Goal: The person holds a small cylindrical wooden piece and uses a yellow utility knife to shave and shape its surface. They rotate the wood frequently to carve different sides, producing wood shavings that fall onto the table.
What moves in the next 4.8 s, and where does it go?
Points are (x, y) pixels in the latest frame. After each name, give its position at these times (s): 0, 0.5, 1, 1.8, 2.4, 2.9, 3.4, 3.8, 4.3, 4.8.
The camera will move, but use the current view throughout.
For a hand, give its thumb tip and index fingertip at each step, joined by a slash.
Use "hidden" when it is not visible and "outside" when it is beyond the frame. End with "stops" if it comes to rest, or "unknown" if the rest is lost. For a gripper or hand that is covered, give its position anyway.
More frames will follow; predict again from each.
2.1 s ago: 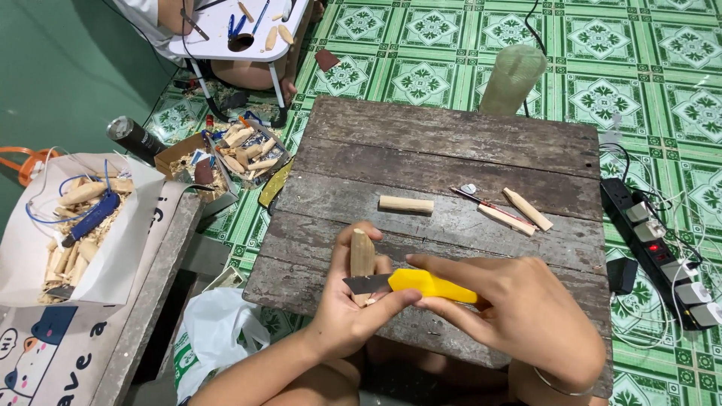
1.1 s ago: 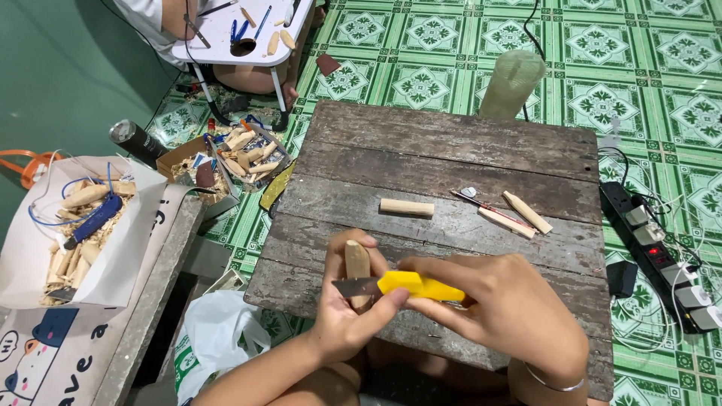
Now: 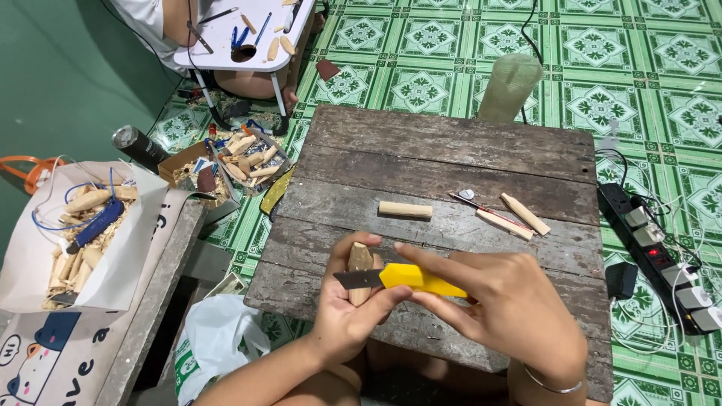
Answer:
small tapered wooden piece: (360, 272) (355, 266) (362, 274) (358, 268) (370, 253) (405, 240) (394, 243) (391, 241) (391, 237) (388, 246)
yellow utility knife: (411, 279) (404, 271) (414, 285) (410, 276) (418, 267) (430, 255) (423, 258) (415, 255) (415, 247) (414, 254)
left hand: (400, 289)/(378, 238) (394, 284)/(367, 231) (407, 295)/(378, 233) (399, 286)/(373, 236) (408, 276)/(393, 229) (425, 255)/(421, 227) (415, 254)/(416, 229) (413, 255)/(413, 228) (412, 245)/(404, 217) (408, 253)/(397, 226)
right hand: (417, 296)/(403, 251) (418, 290)/(400, 238) (417, 302)/(407, 255) (419, 295)/(404, 247) (428, 288)/(413, 237) (429, 266)/(430, 240) (424, 267)/(421, 241) (420, 262)/(417, 244) (417, 256)/(412, 235) (416, 265)/(413, 240)

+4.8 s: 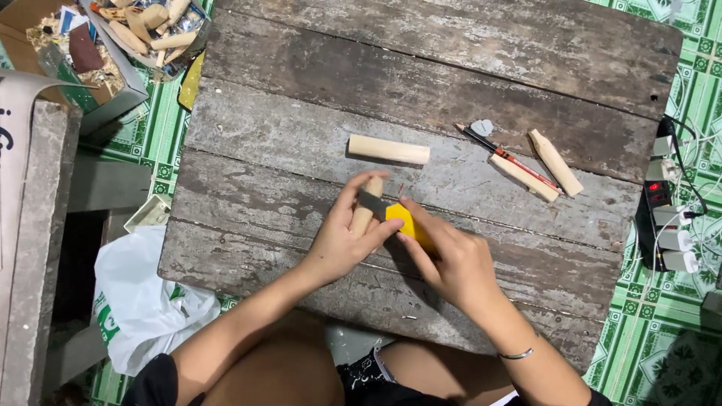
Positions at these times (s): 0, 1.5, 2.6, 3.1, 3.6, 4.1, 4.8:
left hand: (396, 220)/(383, 173) (396, 240)/(385, 175) (390, 232)/(372, 171) (393, 226)/(371, 164) (397, 231)/(374, 168) (396, 235)/(373, 170) (398, 237)/(373, 174)
right hand: (405, 238)/(405, 201) (405, 248)/(403, 219) (403, 240)/(402, 212) (403, 241)/(400, 211) (404, 237)/(401, 209) (407, 246)/(404, 216) (407, 249)/(405, 218)

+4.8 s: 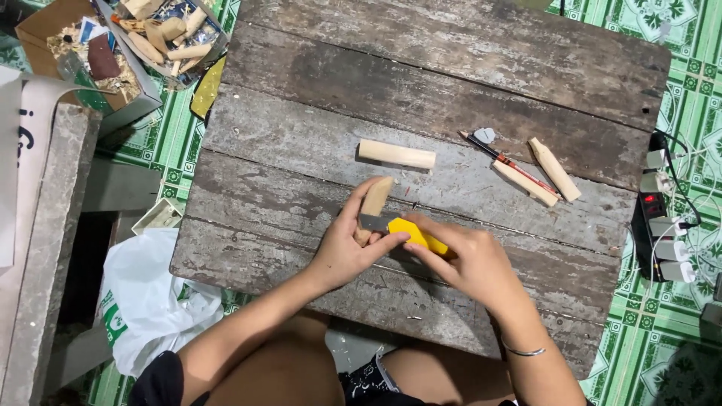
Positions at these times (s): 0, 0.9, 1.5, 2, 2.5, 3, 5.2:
small tapered wooden piece: (373, 208) (371, 211) (366, 205) (360, 202) (357, 203) (357, 201) (369, 208)
left hand: (405, 238)/(382, 177) (393, 240)/(383, 179) (389, 227)/(369, 170) (392, 231)/(366, 171) (383, 234)/(362, 173) (385, 225)/(370, 174) (398, 227)/(389, 179)
right hand: (414, 249)/(412, 220) (422, 253)/(395, 224) (416, 248)/(392, 219) (412, 247)/(390, 215) (415, 251)/(389, 222) (415, 246)/(393, 216) outside

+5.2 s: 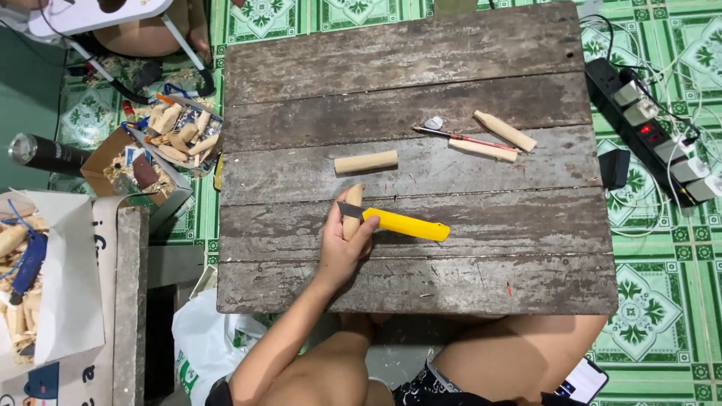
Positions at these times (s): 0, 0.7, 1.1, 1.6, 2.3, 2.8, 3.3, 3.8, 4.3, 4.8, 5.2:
yellow utility knife: (396, 222) (389, 228) (390, 225) (392, 214) (390, 211) (389, 213) (391, 214) (389, 211) (389, 213) (390, 215) (389, 198)
left hand: (378, 217)/(361, 185) (391, 234)/(366, 188) (389, 232)/(366, 188) (387, 217)/(361, 184) (384, 217)/(353, 180) (379, 218)/(350, 180) (381, 218)/(354, 176) (379, 213)/(352, 177) (378, 217)/(346, 178) (378, 221)/(342, 177) (374, 212)/(348, 183)
right hand: outside/(400, 403) (396, 239)/(389, 214) (398, 236)/(400, 228) (398, 227)/(398, 219) (396, 221)/(400, 216) (396, 222)/(403, 217) (397, 222)/(408, 222) (396, 218)/(400, 216) (394, 222)/(404, 218) (395, 223)/(408, 221) (394, 210)/(401, 209)

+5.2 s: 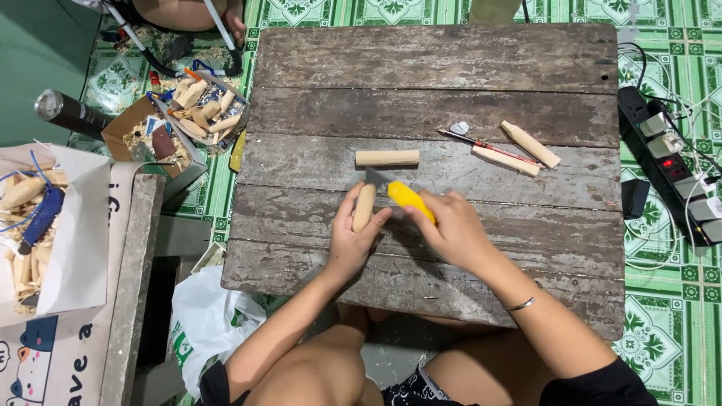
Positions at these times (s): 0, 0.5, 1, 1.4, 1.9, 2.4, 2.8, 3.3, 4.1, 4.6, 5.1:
small tapered wooden piece: (363, 208) (367, 211) (366, 211) (366, 211) (364, 211) (368, 210) (376, 227) (378, 219) (370, 216) stops
yellow utility knife: (406, 200) (407, 216) (407, 216) (405, 215) (402, 213) (406, 217) (416, 210) (408, 222) stops
left hand: (389, 211)/(367, 179) (389, 220)/(368, 186) (399, 222)/(380, 183) (398, 223)/(381, 186) (394, 217)/(381, 186) (400, 220)/(377, 181) (401, 226)/(373, 178) (401, 226)/(394, 212) (397, 227)/(385, 197) (396, 227)/(382, 195) (396, 225)/(380, 192)
right hand: (410, 213)/(416, 213) (409, 224)/(425, 224) (408, 225)/(425, 227) (409, 226)/(426, 226) (408, 224)/(422, 227) (409, 227)/(431, 229) (418, 222)/(434, 219) (414, 233)/(434, 234) (410, 231)/(415, 229) stops

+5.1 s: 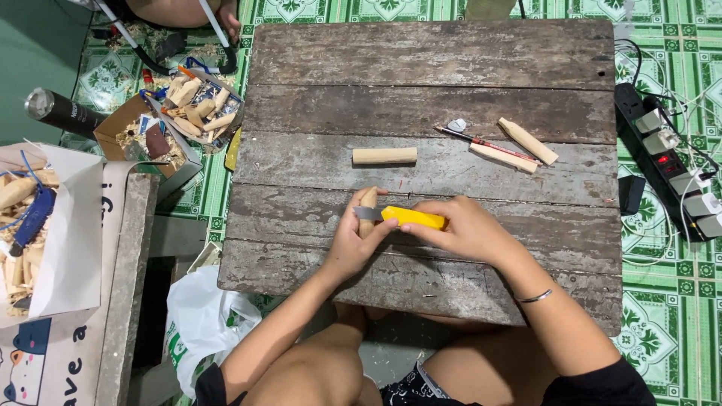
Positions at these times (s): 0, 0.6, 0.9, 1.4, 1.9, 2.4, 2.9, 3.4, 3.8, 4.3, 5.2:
left hand: (395, 223)/(379, 190) (394, 217)/(379, 193) (396, 221)/(382, 194) (393, 218)/(379, 194) (397, 221)/(380, 197) (392, 217)/(376, 202) (398, 219)/(381, 217) (396, 220)/(380, 214) (396, 218)/(379, 219) (399, 220)/(373, 229) (400, 221)/(373, 232)

